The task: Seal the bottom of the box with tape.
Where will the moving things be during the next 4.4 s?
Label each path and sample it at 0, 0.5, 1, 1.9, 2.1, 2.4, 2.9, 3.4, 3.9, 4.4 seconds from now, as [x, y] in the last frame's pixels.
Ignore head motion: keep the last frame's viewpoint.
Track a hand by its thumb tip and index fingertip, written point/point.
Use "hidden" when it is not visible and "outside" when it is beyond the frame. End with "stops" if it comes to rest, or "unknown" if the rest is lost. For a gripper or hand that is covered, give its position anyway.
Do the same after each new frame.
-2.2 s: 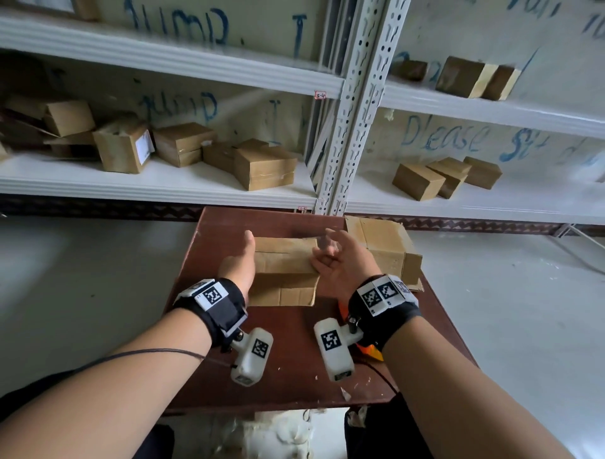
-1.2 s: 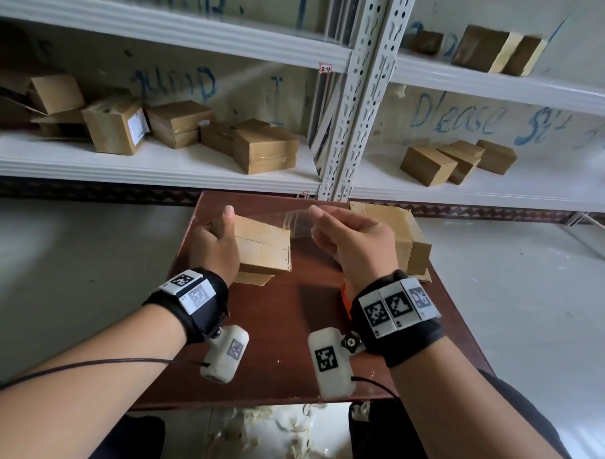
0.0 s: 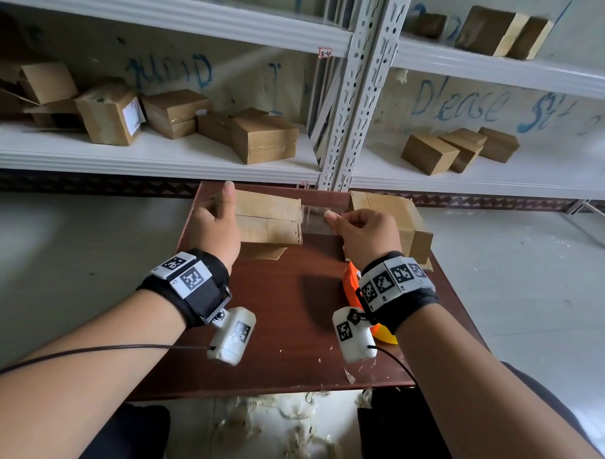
small brown cardboard box: [265, 221] [269, 217] [273, 216] [281, 220] [286, 222] [302, 232] [291, 220] [291, 216] [287, 219] [293, 215]
left hand: [226, 180]/[229, 219] [228, 171]/[218, 217] [228, 166]/[221, 221] [222, 176]/[238, 200] [227, 171]/[233, 201] [244, 183]/[253, 220] [252, 162]/[257, 168] [229, 175]/[226, 197] [232, 179]/[243, 211] [255, 197]/[239, 231]
right hand: [328, 209]/[334, 226] [329, 206]/[335, 223] [330, 208]/[334, 225] [327, 203]/[324, 216] [333, 206]/[340, 200] [352, 222]/[346, 224] [342, 205]/[318, 214] [340, 203]/[321, 201] [330, 208]/[325, 210] [342, 215]/[334, 236]

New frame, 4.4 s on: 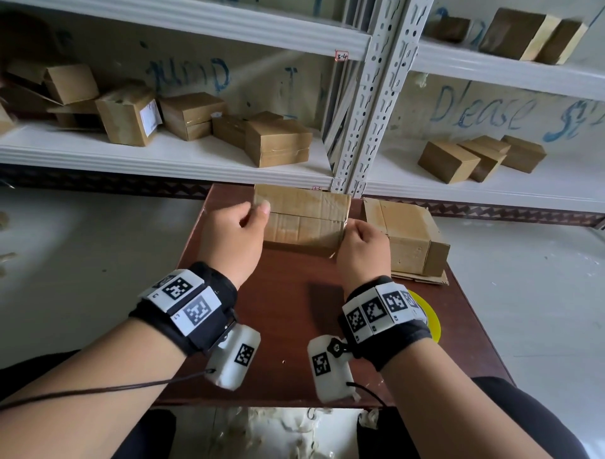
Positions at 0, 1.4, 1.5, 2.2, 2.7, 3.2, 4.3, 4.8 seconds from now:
small brown cardboard box: [301, 220] [289, 211] [288, 211] [269, 214] [274, 206] [276, 207] [292, 205] [297, 211]
left hand: [262, 200]/[244, 235] [267, 194]/[261, 194] [266, 189]/[254, 187] [256, 181]/[234, 179] [246, 174]/[245, 192] [254, 182]/[255, 194] [282, 190]/[266, 183] [284, 199]/[245, 187]
right hand: [352, 222]/[343, 243] [283, 217]/[315, 213] [300, 209]/[316, 213] [312, 196]/[318, 191] [311, 195]/[326, 186] [316, 206]/[321, 189] [331, 190]/[331, 213] [302, 198]/[337, 197]

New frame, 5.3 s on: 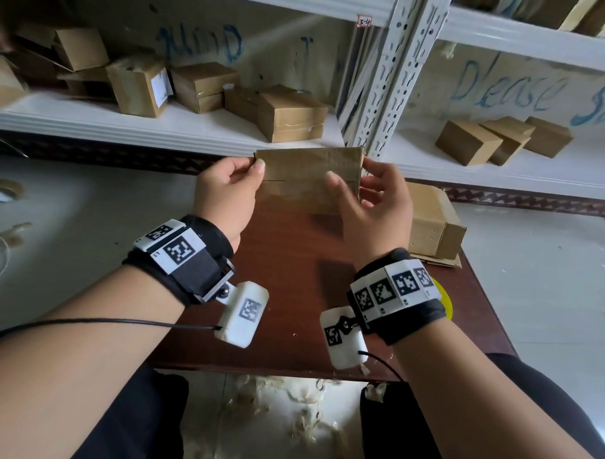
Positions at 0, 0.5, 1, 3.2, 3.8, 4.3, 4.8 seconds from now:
small brown cardboard box: [307, 179] [305, 180] [301, 177] [306, 199] [302, 222] [312, 217] [308, 221]
left hand: [259, 163]/[256, 163] [268, 143]/[257, 157] [252, 148]/[239, 156] [252, 170]/[251, 172] [248, 198]/[261, 200] [261, 191]/[270, 210] [255, 184]/[256, 210]
right hand: [337, 169]/[357, 166] [359, 161]/[355, 166] [336, 148]/[328, 180] [365, 185]/[359, 174] [331, 193]/[343, 195] [354, 180]/[332, 190] [339, 190]/[327, 198]

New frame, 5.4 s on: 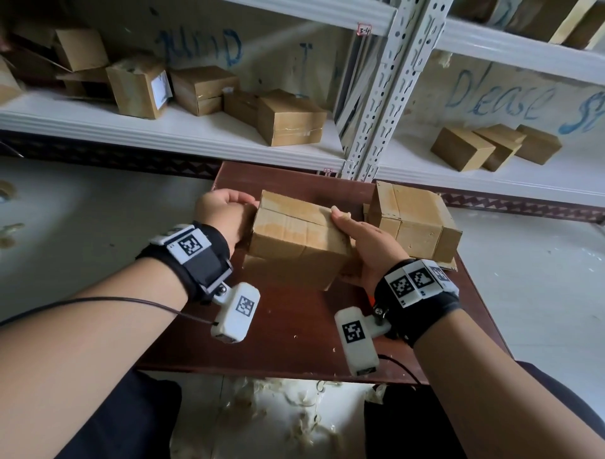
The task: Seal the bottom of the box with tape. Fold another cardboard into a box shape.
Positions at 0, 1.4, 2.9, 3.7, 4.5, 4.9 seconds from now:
small brown cardboard box: [300, 238] [312, 248] [304, 262] stops
orange tape dispenser with yellow tape roll: [376, 305] [376, 305] [376, 305] [376, 305] [407, 293] [403, 289]
left hand: [255, 208]/[255, 202] [303, 219]/[289, 200] [312, 256]/[308, 266] [320, 218]/[323, 219] [361, 247]/[359, 246] [368, 249]/[366, 249]
right hand: [329, 210]/[327, 229] [331, 224]/[343, 225] [317, 244]/[329, 250] [329, 234]/[333, 231] [364, 279]/[393, 275] [373, 289]/[393, 270]

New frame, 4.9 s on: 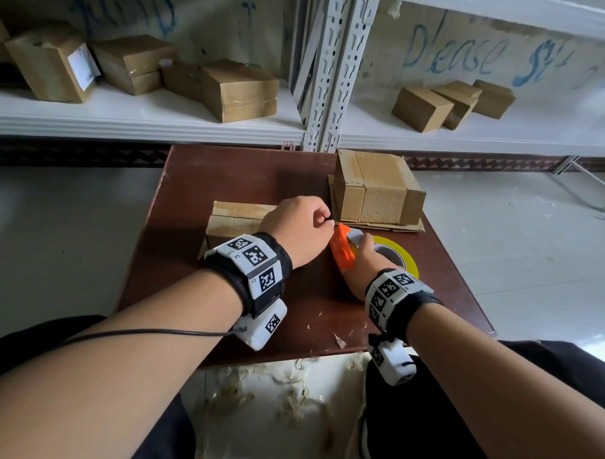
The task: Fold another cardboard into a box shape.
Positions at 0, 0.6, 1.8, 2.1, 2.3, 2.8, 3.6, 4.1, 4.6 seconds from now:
orange tape dispenser with yellow tape roll: [371, 256] [327, 186] [304, 174] [302, 179] [303, 179] [294, 185] [288, 204] [284, 217] [283, 218]
left hand: [331, 220]/[329, 220] [319, 166]/[312, 199] [290, 157]/[293, 173] [288, 156]/[291, 170] [288, 152]/[292, 165] [250, 106]/[265, 153] [255, 142]/[262, 165] [243, 144]/[255, 176] [255, 178]/[253, 181]
right hand: [343, 261]/[362, 239] [321, 186]/[327, 165] [300, 141]/[304, 145] [289, 134]/[295, 150] [295, 126]/[297, 153] [291, 126]/[299, 171] [278, 163]/[288, 190] [274, 177]/[290, 208] [271, 180]/[281, 200]

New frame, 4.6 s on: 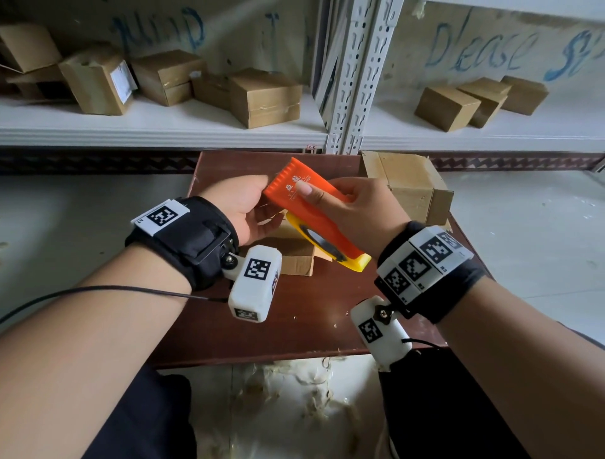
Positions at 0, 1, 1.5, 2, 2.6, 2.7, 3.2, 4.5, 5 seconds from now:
orange tape dispenser with yellow tape roll: [317, 215] [311, 221] [305, 224] [304, 231] [304, 251] [303, 254] [305, 260] [300, 259] [306, 266]
left hand: [284, 179]/[283, 182] [277, 169]/[270, 175] [272, 169]/[268, 174] [274, 174]/[271, 179] [284, 201]/[279, 204] [289, 209]/[282, 210] [297, 224]/[285, 220] [275, 211]/[270, 211] [254, 201]/[252, 200]
right hand: [302, 180]/[310, 199] [290, 188]/[313, 207] [285, 191]/[309, 206] [285, 203]/[308, 215] [282, 271]/[307, 239] [282, 275]/[305, 245] [285, 282]/[305, 247] [279, 280]/[307, 250] [287, 289]/[318, 255]

